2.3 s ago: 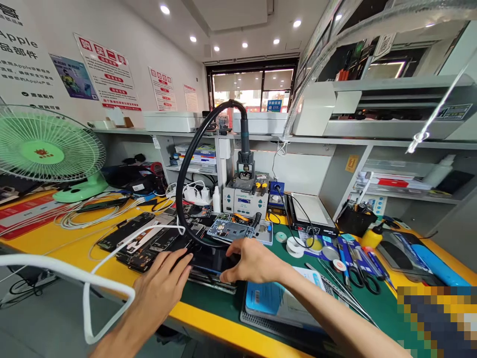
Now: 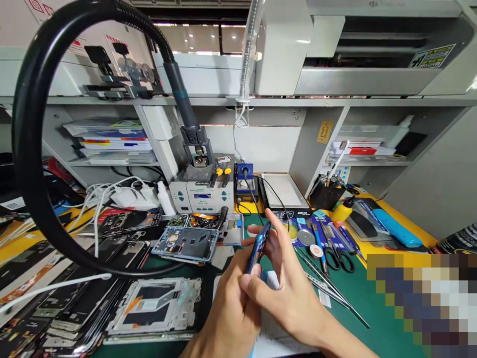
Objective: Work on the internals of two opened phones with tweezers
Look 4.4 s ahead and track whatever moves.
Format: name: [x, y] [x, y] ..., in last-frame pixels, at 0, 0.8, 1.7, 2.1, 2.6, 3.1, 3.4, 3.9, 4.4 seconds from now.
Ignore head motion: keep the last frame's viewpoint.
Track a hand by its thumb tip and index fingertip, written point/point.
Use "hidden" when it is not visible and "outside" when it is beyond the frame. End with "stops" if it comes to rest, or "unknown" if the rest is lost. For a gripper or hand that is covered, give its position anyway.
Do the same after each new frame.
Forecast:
dark blue opened phone with orange flex cable: [258, 250] [262, 250] [217, 299] [191, 325] [158, 319] [161, 310] [144, 320] stops
pale blue-gray opened phone: [186, 243] [186, 243] [186, 243] [186, 243] [188, 244] [201, 227] [226, 230] [244, 236] [242, 239]
left hand: [262, 270]/[262, 243] [262, 273]/[266, 238] [220, 288]/[232, 286] outside/[192, 289] [135, 344]/[167, 295] [135, 339]/[152, 294] [166, 303]/[161, 259] [220, 253]/[223, 270] [219, 256]/[221, 273]
right hand: [249, 267]/[268, 213] [248, 270]/[266, 215] [248, 265]/[254, 257] [215, 298]/[228, 293] [212, 238]/[214, 234] [224, 222]/[224, 218] [263, 222]/[259, 218] [290, 244]/[298, 225] [281, 246]/[290, 227]

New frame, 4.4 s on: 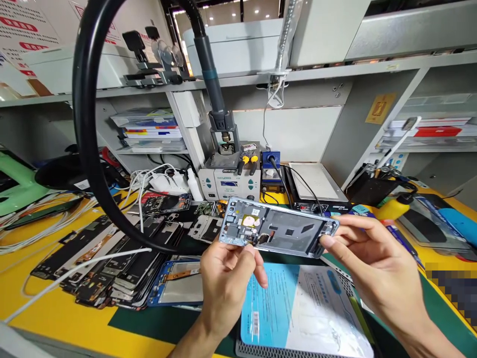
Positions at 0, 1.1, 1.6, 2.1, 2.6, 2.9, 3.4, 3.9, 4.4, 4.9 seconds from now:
dark blue opened phone with orange flex cable: [180, 284] [180, 284] [191, 293] [189, 295] [197, 304] [263, 310] [340, 298] [324, 321] [321, 323] [312, 322]
pale blue-gray opened phone: [278, 229] [225, 216] [212, 226] [207, 229] stops
left hand: [253, 244]/[256, 260] outside/[181, 319] [169, 319]/[188, 276] [177, 309]/[188, 279] [178, 326]/[193, 276] [245, 300]/[256, 260] [318, 257]/[326, 264] [317, 255]/[321, 267] [322, 257]/[320, 270] [304, 264]/[306, 271]
right hand: [325, 241]/[335, 221] [256, 209]/[256, 205] [235, 211]/[235, 209] [235, 217]/[236, 215] [245, 267]/[242, 257] [284, 290]/[282, 288] [331, 275]/[355, 290] [330, 284]/[348, 295] [326, 285]/[338, 294] [326, 292]/[356, 307]

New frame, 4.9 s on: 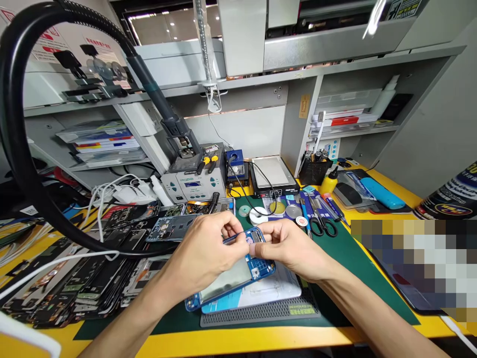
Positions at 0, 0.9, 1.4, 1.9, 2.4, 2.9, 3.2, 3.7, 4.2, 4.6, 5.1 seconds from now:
dark blue opened phone with orange flex cable: [230, 271] [227, 211] [213, 213] [206, 216] [207, 217] [208, 217] [204, 218] [234, 212] [261, 246] stops
left hand: [242, 237]/[242, 241] [246, 207]/[241, 188] [221, 206]/[232, 195] [221, 215]/[224, 196] [214, 226]/[222, 203] [208, 221]/[217, 200] [207, 223]/[215, 201] [190, 218]/[218, 198] [251, 227]/[275, 216] [251, 235]/[279, 229] [254, 234]/[281, 232]
right hand: [247, 250]/[271, 256] [256, 213]/[250, 222] [305, 191]/[304, 196] [237, 213]/[232, 206] [240, 220]/[239, 217] [238, 227]/[238, 211] [239, 228]/[238, 211] [271, 197]/[272, 186] [268, 207]/[264, 199] [266, 210]/[262, 204] [265, 209]/[259, 205]

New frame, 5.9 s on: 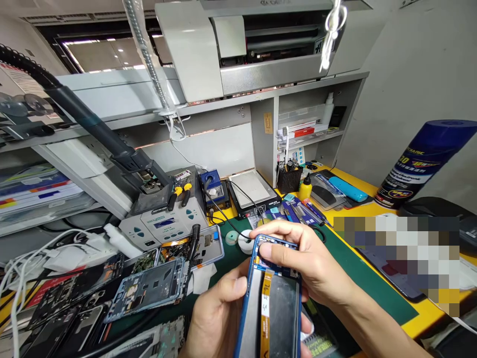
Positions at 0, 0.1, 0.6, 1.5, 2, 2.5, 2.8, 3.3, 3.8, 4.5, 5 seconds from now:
dark blue opened phone with orange flex cable: [271, 303] [269, 304] [263, 304] [260, 305] [254, 304] [227, 277] [237, 257] [221, 265] [237, 273] stops
metal tweezers: hidden hidden hidden hidden hidden [293, 267] [295, 264] [248, 224] [284, 275] [262, 286] [276, 279]
left hand: [252, 282]/[285, 272] [251, 276]/[292, 285] [247, 268]/[296, 304] [252, 269]/[280, 280] [241, 260]/[278, 284] [214, 244]/[238, 235] [227, 234]/[247, 225] [207, 229]/[231, 227] [217, 237]/[237, 236] [216, 243]/[246, 237] [219, 244]/[247, 229]
right hand: [259, 249]/[249, 239] [257, 249]/[249, 240] [254, 250]/[246, 242] [253, 251]/[249, 246] [262, 231]/[252, 226] [323, 262]/[329, 268] [307, 260]/[300, 252] [240, 226]/[243, 225] [252, 271]/[241, 270] [251, 313]/[247, 297] [252, 282]/[250, 268]

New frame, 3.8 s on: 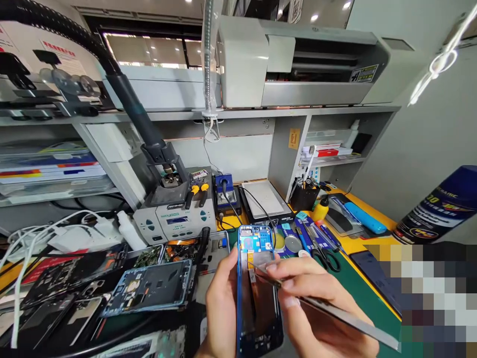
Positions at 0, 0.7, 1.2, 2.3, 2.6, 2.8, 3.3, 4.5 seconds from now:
dark blue opened phone with orange flex cable: [259, 290] [260, 291] [264, 291] [266, 299] [267, 299] [269, 299] [270, 295] [264, 300]
metal tweezers: [324, 305] [295, 313] [315, 309] [322, 270] [319, 265] [320, 268] [317, 257] [312, 253]
left hand: [239, 247]/[258, 249] [240, 253]/[267, 251] [248, 256]/[270, 243] [244, 260]/[270, 257] [243, 260]/[278, 264] [243, 263]/[290, 281] [248, 257]/[291, 275] [240, 268]/[246, 253]
right hand: [283, 293]/[284, 292] [286, 344]/[285, 324] [284, 306]/[297, 292] [298, 271]/[301, 267] [295, 266]/[300, 262] [298, 266]/[303, 264] [298, 256]/[300, 255] [288, 252]/[288, 250]

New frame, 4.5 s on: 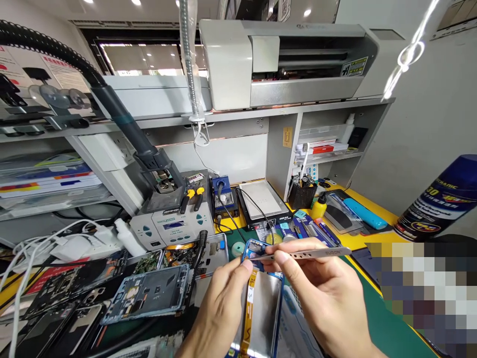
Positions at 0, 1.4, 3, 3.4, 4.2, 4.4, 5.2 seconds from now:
dark blue opened phone with orange flex cable: [258, 303] [238, 319] hidden [223, 351] [202, 321] outside outside
metal tweezers: [302, 255] [294, 285] [295, 278] [289, 236] [270, 285] outside outside
left hand: [234, 271]/[241, 256] [231, 285]/[235, 289] unknown
right hand: [277, 255]/[277, 253] [274, 282]/[271, 276] [271, 284]/[267, 284] [281, 233]/[274, 253] [277, 285]/[280, 299] [406, 321]/[336, 327] [328, 356]/outside

